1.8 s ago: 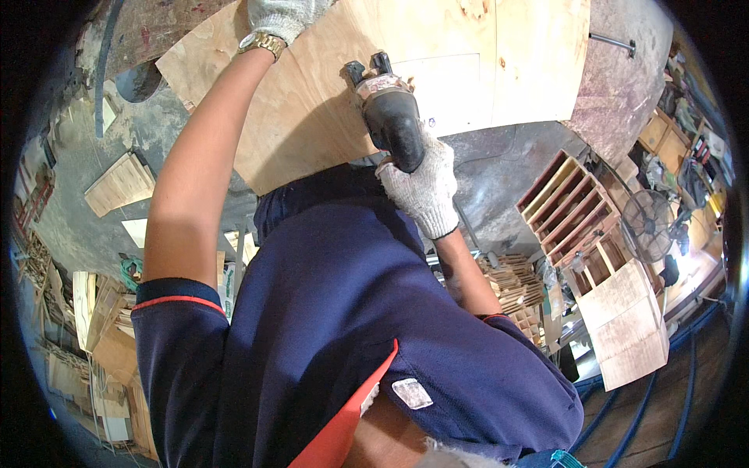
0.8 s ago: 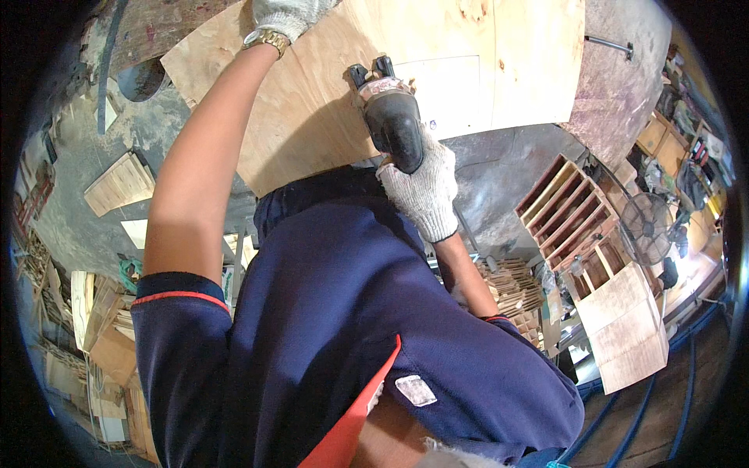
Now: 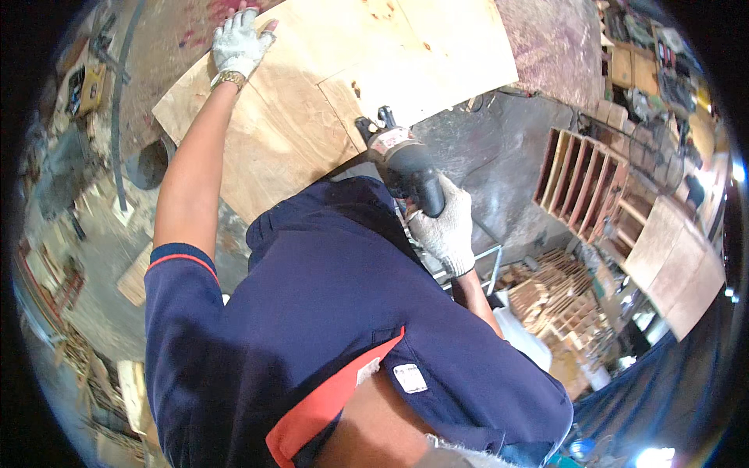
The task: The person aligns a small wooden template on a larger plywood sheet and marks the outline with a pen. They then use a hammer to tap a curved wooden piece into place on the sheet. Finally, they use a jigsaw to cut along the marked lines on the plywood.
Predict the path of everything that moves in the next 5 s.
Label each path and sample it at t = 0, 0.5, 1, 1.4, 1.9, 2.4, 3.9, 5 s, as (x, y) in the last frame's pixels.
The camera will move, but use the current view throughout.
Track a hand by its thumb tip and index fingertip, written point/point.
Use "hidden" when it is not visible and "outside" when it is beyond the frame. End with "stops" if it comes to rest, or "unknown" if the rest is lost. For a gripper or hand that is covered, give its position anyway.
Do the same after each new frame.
black electric jigsaw: (401, 158) (433, 188) (440, 134) (442, 130) (440, 130) (440, 130) (435, 125) (431, 121)
left hand: (273, 27)/(251, 6) outside outside outside outside outside outside outside
right hand: (412, 206)/(419, 179) (436, 208)/(442, 195) (449, 170)/(452, 153) (450, 165)/(452, 147) (449, 164)/(450, 146) (447, 166)/(450, 147) (439, 160)/(447, 139) (431, 158)/(443, 142)

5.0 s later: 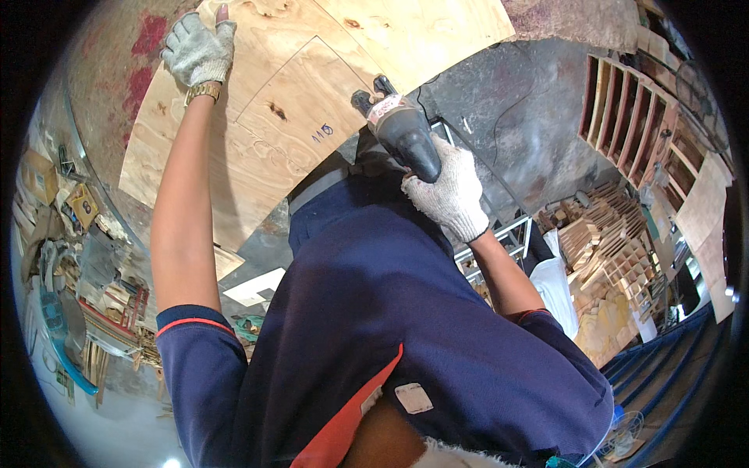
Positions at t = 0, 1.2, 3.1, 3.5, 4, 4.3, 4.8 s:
black electric jigsaw: (399, 126) (396, 117) (391, 187) (391, 183) (390, 180) stops
left hand: (226, 13)/(187, 15) (224, 13)/(197, 17) (289, 34)/(266, 19) stops
right hand: (403, 179)/(421, 146) (404, 169)/(420, 129) (393, 229)/(401, 214) (391, 228)/(402, 208) (390, 226)/(399, 205) stops

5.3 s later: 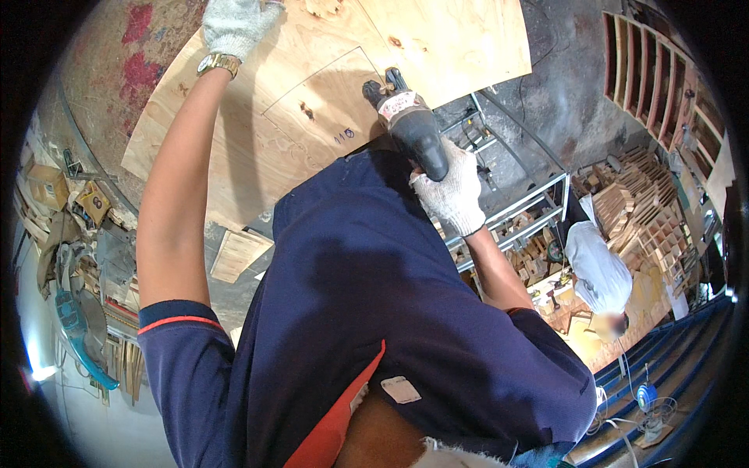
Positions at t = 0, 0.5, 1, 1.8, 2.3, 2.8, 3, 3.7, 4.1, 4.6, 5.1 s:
black electric jigsaw: (408, 122) (407, 118) (406, 115) (404, 110) (403, 106) (401, 103) (401, 101) (399, 96) (398, 93) (396, 88) (394, 83)
right hand: (415, 170)/(427, 154) (414, 167)/(424, 147) (413, 165)/(422, 143) (409, 162)/(422, 135) (409, 158)/(422, 133) (408, 153)/(420, 130) (408, 153)/(419, 129) (406, 149)/(418, 118) (402, 152)/(417, 118) (403, 141)/(416, 108) (401, 134)/(411, 103)

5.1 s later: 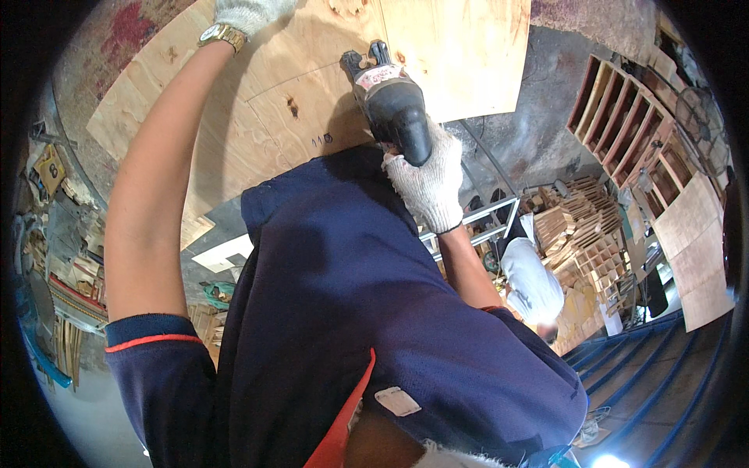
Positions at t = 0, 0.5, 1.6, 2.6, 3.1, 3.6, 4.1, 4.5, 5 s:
black electric jigsaw: (391, 101) (389, 96) (387, 89) (396, 88) (398, 83) (401, 79) (401, 86) stops
left hand: outside outside (182, 7)/outside (189, 4)/outside stops
right hand: (387, 152)/(401, 122) (390, 144)/(400, 125) (388, 137)/(394, 114) (404, 139)/(407, 114) (412, 136)/(415, 105) (414, 135)/(425, 97) (414, 137)/(419, 103) (402, 138)/(408, 113) (403, 138)/(409, 119)

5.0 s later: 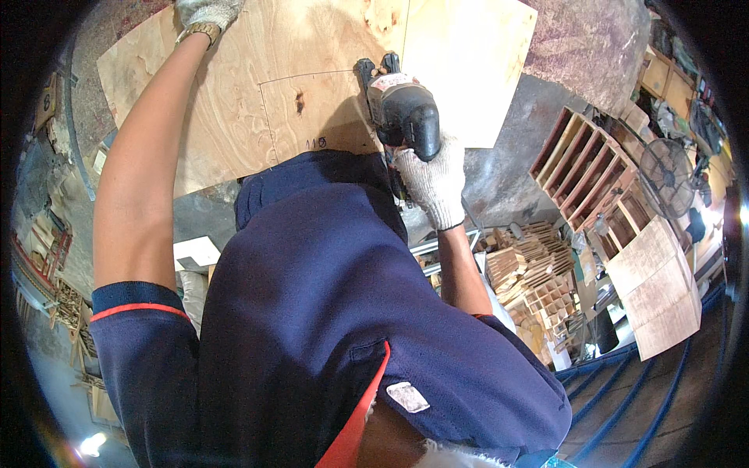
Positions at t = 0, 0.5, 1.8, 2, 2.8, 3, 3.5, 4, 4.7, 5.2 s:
black electric jigsaw: (400, 103) (401, 102) (409, 95) (410, 92) (413, 83) (414, 80) (413, 79) (409, 79) (402, 80) (397, 79)
right hand: (397, 151)/(404, 136) (400, 154)/(410, 130) (426, 145)/(436, 105) (433, 144)/(436, 104) (452, 127)/(453, 104) (458, 121)/(457, 98) (465, 113)/(452, 91) (463, 115)/(453, 93) (451, 119)/(445, 91) (448, 119)/(445, 92)

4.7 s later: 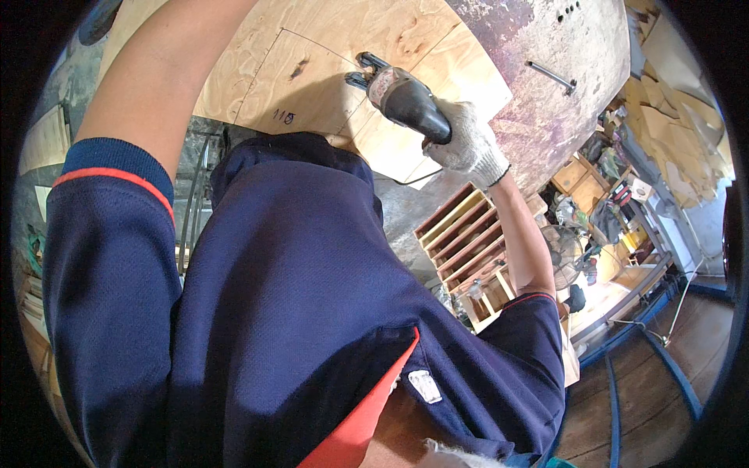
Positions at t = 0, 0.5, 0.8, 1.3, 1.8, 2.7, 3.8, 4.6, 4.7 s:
black electric jigsaw: (400, 96) (396, 93) (395, 92) (393, 91) (390, 90) (383, 87) (378, 83) stops
right hand: (424, 144)/(428, 121) (422, 143)/(429, 121) (420, 143)/(427, 121) (417, 141)/(424, 119) (414, 140)/(421, 116) (406, 136)/(414, 109) (399, 133)/(408, 110) (397, 133)/(404, 105) (397, 131)/(404, 104)

